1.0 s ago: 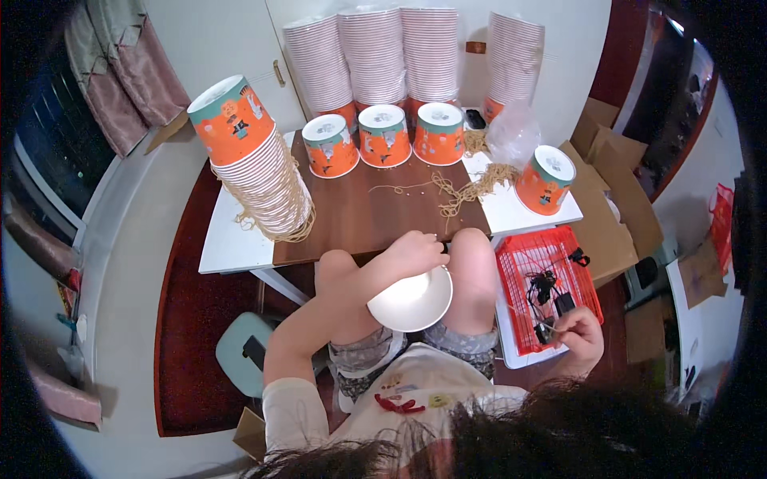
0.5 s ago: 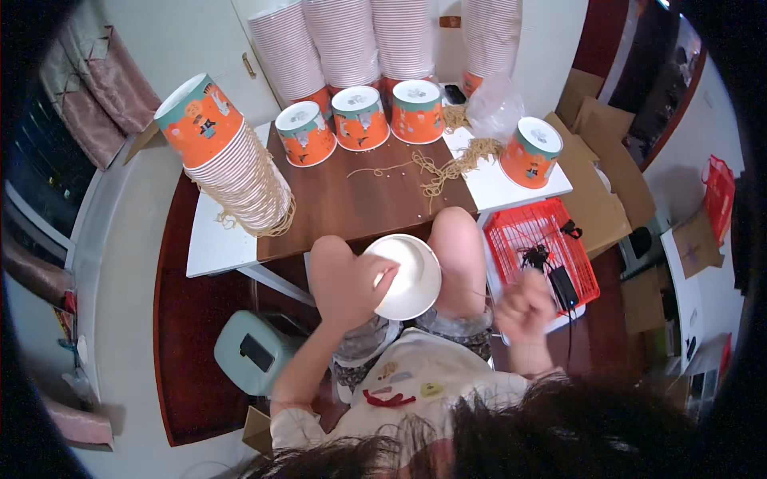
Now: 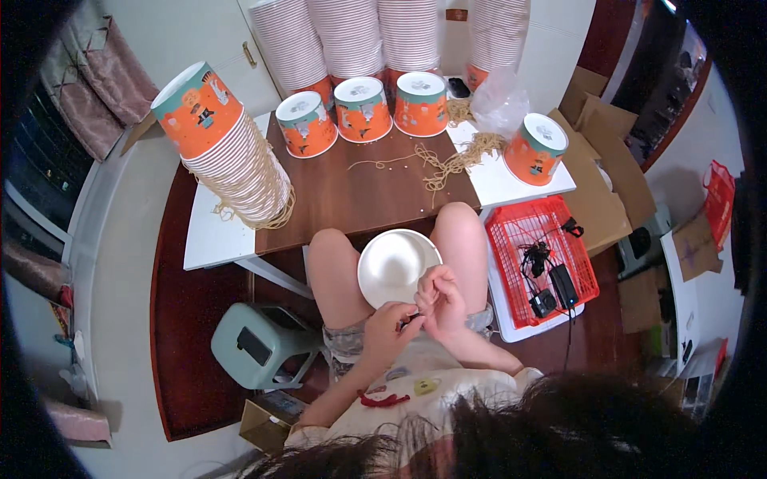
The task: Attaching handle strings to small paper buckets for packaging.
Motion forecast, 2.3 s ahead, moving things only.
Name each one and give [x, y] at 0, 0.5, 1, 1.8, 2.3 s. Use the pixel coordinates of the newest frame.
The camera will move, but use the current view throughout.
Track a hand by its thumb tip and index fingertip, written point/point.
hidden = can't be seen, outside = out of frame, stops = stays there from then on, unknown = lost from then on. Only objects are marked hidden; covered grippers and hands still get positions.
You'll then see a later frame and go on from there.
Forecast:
left hand: [420, 320]/[416, 308] [399, 333]/[396, 329] [386, 362]/[383, 358] [376, 362]/[376, 355] [385, 343]/[382, 341]
right hand: [438, 277]/[432, 279] [421, 309]/[414, 308] [403, 351]/[397, 336] [393, 358]/[388, 351] [394, 345]/[391, 340]

